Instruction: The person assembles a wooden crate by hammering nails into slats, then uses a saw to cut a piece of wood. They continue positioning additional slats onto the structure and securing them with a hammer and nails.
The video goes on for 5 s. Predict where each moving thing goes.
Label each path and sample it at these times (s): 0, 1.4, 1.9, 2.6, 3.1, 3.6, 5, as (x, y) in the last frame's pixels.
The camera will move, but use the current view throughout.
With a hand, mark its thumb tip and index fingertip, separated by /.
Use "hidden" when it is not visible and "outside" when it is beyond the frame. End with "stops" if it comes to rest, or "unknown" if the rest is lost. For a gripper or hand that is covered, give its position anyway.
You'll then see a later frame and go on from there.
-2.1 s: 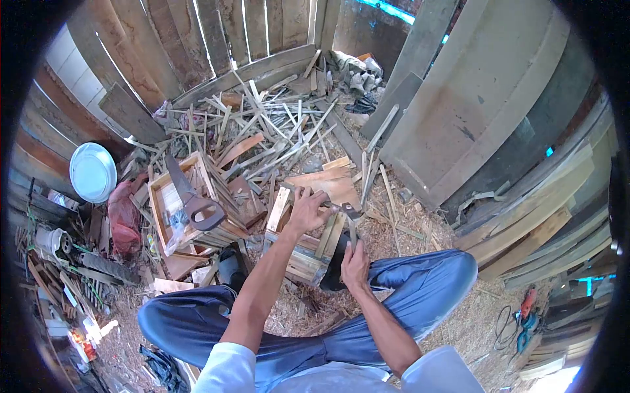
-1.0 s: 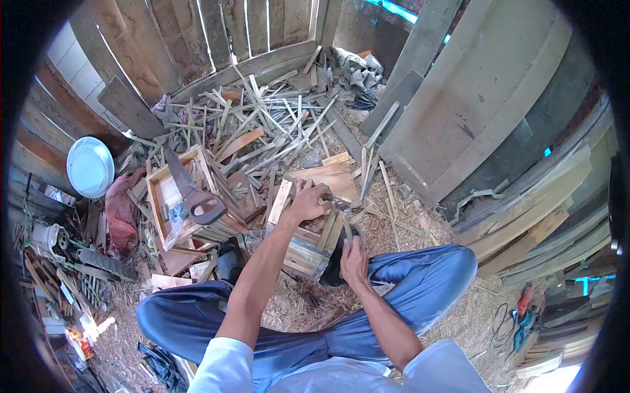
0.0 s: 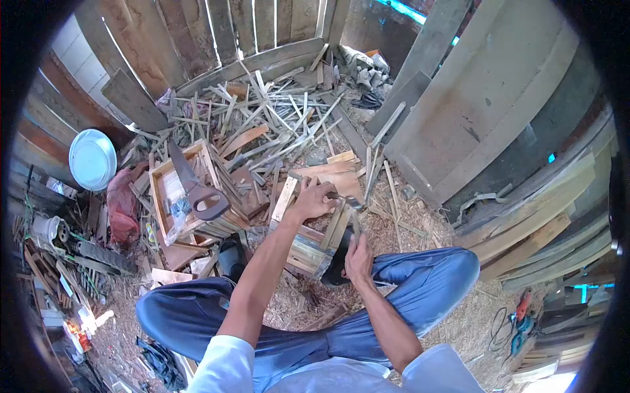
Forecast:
claw hammer with wooden handle: (356, 228) (353, 226) (355, 225) (360, 219) (464, 138) (398, 191) (374, 189)
partly built wooden crate with gray trim: (312, 226) (309, 225) (308, 226) (306, 224) (311, 198) (318, 158) (331, 155)
left hand: (338, 201)/(333, 190) (339, 201)/(333, 191) (340, 198)/(334, 188) (337, 220)/(327, 221) (330, 152)/(316, 153) (357, 168)/(346, 161) (356, 177)/(361, 164)
right hand: (353, 234)/(359, 234) (353, 236)/(358, 238) (352, 232)/(357, 234) (348, 219)/(353, 216) (455, 133)/(451, 139) (392, 190)/(394, 194) (372, 194)/(374, 198)

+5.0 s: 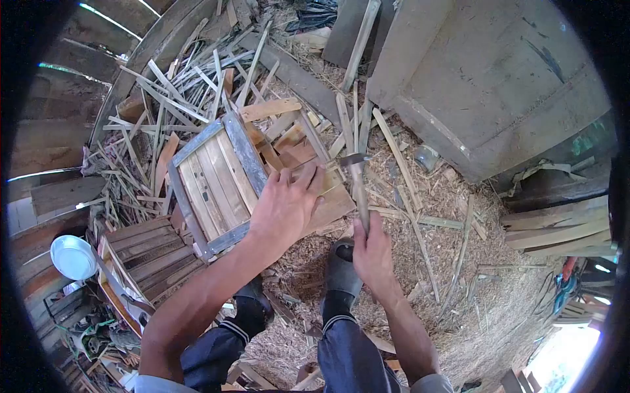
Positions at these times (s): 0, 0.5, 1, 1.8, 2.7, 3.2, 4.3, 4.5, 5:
claw hammer with wooden handle: (361, 201) (356, 202) (359, 205) (363, 209) (353, 207) (349, 207) (351, 202) (359, 204) (366, 206)

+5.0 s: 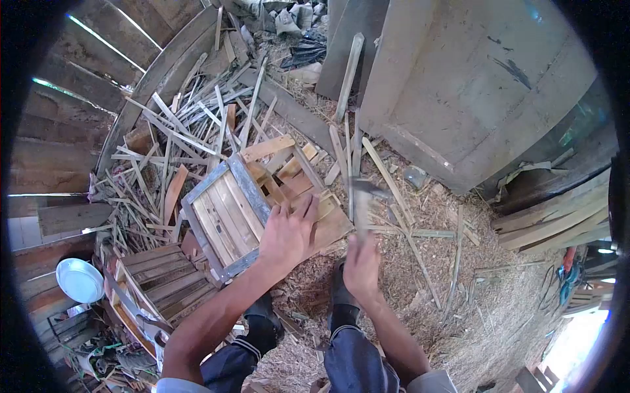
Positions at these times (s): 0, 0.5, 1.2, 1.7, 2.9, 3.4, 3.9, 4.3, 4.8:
claw hammer with wooden handle: (360, 224) (362, 217) (348, 221) (348, 222) (366, 227) (358, 256) stops
partly built wooden crate with gray trim: (256, 208) (257, 207) (257, 207) (257, 206) (260, 208) (218, 205) (243, 185) (239, 171) (256, 165)
left hand: (311, 228)/(312, 197) (310, 227)/(312, 194) (311, 223)/(313, 192) (311, 226)/(312, 196) (310, 196)/(307, 194) (222, 193)/(219, 191) (147, 173)/(155, 164) (177, 179)/(190, 168) (185, 172)/(199, 161)
right hand: (353, 237)/(362, 234) (348, 235)/(357, 230) (347, 235)/(355, 231) (347, 238)/(356, 234) (368, 240)/(376, 227) (245, 223)/(264, 186) (259, 194)/(267, 173) (255, 171)/(263, 154) (280, 166)/(291, 149)

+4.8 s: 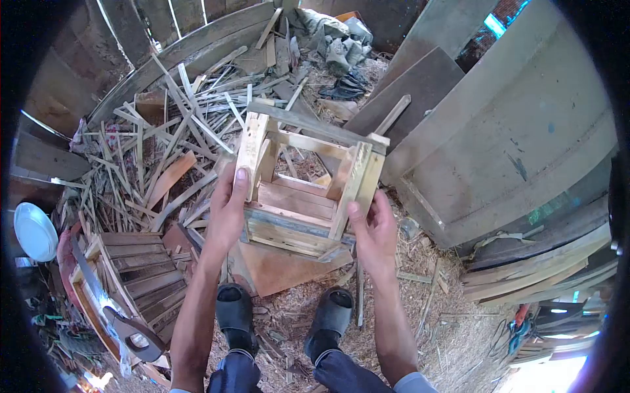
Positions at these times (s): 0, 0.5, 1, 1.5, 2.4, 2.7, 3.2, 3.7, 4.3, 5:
partly built wooden crate with gray trim: (307, 185) (316, 195) (312, 189) (298, 188) (319, 158) stops
thin wooden slat: hidden hidden hidden hidden (225, 256) (223, 247) (232, 252) (295, 189) (342, 188) (348, 180)
left hand: (241, 168)/(252, 160) (241, 183)/(251, 173) (251, 170)/(263, 165) (239, 180)/(235, 168) (231, 184)/(239, 183) (229, 230)/(224, 224) (233, 240)/(235, 236) (290, 172)/(306, 162) (350, 144)/(349, 145) (354, 157)/(350, 148)
right hand: (353, 198)/(356, 184) (374, 200)/(362, 186) (357, 226)/(370, 206) (334, 242)/(348, 210) (338, 240)/(353, 222) (274, 250)/(273, 246) (252, 258)/(252, 240) (306, 235)/(305, 225) (330, 237)/(329, 224) (335, 221)/(337, 210)

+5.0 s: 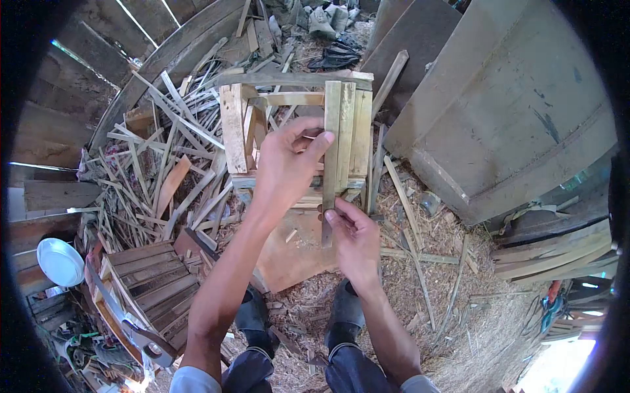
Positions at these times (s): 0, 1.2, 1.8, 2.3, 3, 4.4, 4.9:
thin wooden slat: (331, 164) (331, 164) (332, 164) (332, 163) (332, 165) (332, 164) (310, 211)
left hand: (333, 135)/(329, 124) (335, 131)/(330, 125) (333, 129)/(331, 126) (335, 130)/(326, 109) (336, 133)/(326, 105) (334, 131)/(326, 103) (315, 227)/(317, 211)
right hand: (329, 212)/(333, 197) (329, 204)/(334, 191) (331, 199)/(332, 191) (331, 199)/(333, 189) (331, 198)/(335, 188) (340, 182)/(334, 183) (332, 231)/(334, 226)

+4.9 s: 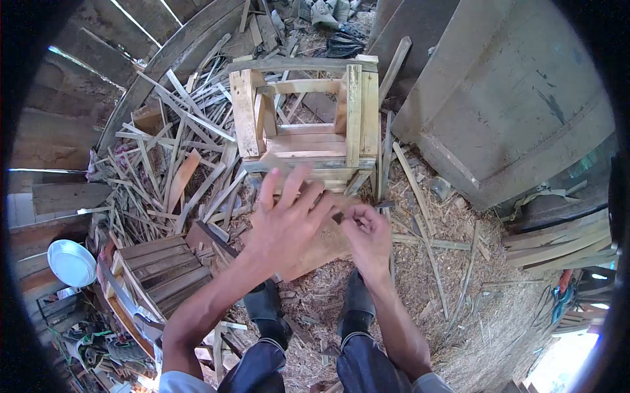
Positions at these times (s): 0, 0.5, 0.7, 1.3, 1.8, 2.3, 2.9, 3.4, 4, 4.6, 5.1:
thin wooden slat: (320, 195) (321, 211) (319, 206) (330, 159) (336, 148) (337, 144) stops
left hand: (326, 211)/(327, 194) (315, 221)/(317, 205) (317, 217)/(317, 200) (300, 175)/(293, 145) (314, 171)/(312, 141) (329, 165)/(327, 127) (338, 167)/(334, 131) (329, 167)/(334, 129) stops
right hand: (343, 215)/(345, 210) (339, 221)/(347, 212) (340, 221)/(349, 206) (335, 201)/(345, 185) (322, 184)/(335, 171) (326, 181)/(335, 169) (336, 179)/(343, 169) (351, 172)/(347, 168) (348, 173)/(344, 168) (348, 171)/(343, 168) (349, 165)/(341, 165)

